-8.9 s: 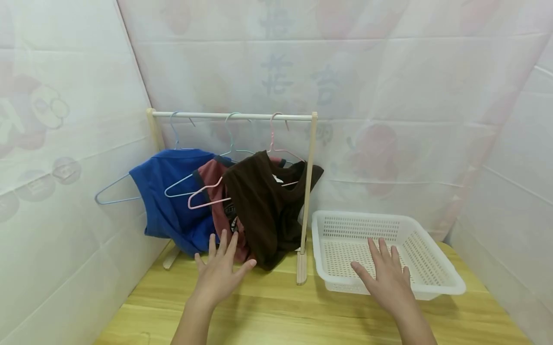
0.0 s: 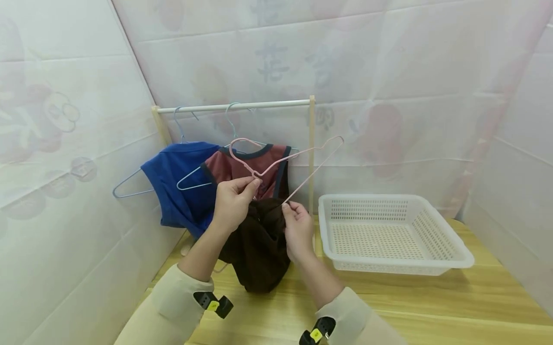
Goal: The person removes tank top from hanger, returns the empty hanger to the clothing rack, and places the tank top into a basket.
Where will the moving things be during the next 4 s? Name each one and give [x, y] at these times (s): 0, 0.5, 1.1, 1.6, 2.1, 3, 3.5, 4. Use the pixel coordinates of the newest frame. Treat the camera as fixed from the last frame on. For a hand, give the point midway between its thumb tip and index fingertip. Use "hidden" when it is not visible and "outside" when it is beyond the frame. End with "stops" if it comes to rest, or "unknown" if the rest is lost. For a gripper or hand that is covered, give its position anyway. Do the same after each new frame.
brown tank top: [257, 247] [259, 254] [259, 259] [257, 264] [260, 263] [265, 267] [267, 269] [269, 268]
pink wire hanger: [267, 186] [269, 182] [262, 184] [257, 188] [262, 184] [272, 187] [268, 176] [264, 155]
left hand: [263, 183] [261, 177] [251, 181] [243, 187] [248, 182] [263, 177] [264, 163] [268, 142]
right hand: [286, 205] [266, 227] [257, 243] [253, 257] [262, 257] [263, 276] [269, 288] [280, 288]

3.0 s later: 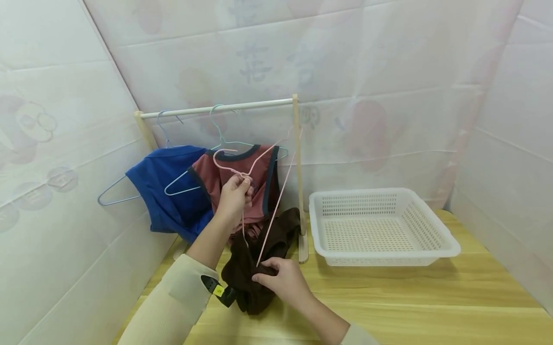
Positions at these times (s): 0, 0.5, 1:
pink wire hanger: [262, 188] [257, 177] [252, 156]
left hand: [252, 179] [252, 164] [255, 143]
right hand: [257, 278] [263, 290] [274, 289]

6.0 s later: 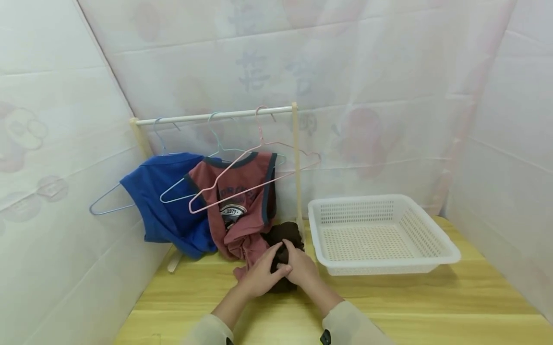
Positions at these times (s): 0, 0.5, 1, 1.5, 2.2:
brown tank top: [283, 253] [281, 250] [280, 231] [274, 225] [308, 221]
left hand: [289, 257] [285, 256] [283, 228] [269, 213] [296, 224]
right hand: [284, 255] [287, 240] [286, 214] [293, 233] [322, 217]

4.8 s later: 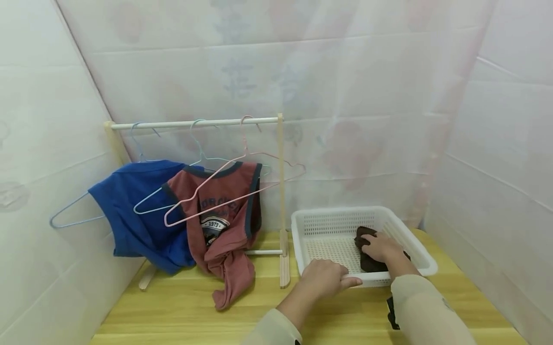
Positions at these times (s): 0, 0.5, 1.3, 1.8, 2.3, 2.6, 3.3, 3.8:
brown tank top: [375, 251] [373, 251] [375, 251] [373, 251] [369, 251] [363, 252] stops
left hand: [356, 289] [355, 288] [355, 288] [357, 289] [362, 287] [361, 276] [237, 252] unknown
right hand: [370, 244] [369, 244] [369, 244] [369, 244] [361, 238] [322, 197] [286, 166] unknown

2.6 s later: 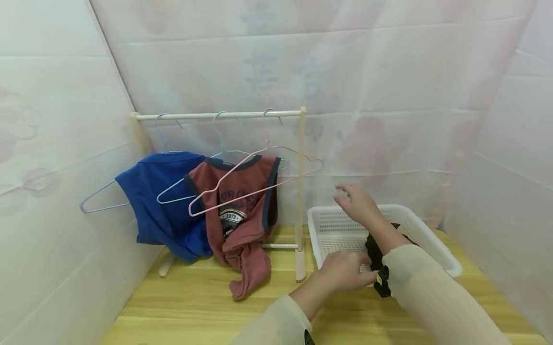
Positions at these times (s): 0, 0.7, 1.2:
left hand: [380, 275] [256, 245] unknown
right hand: [341, 193] [306, 162] unknown

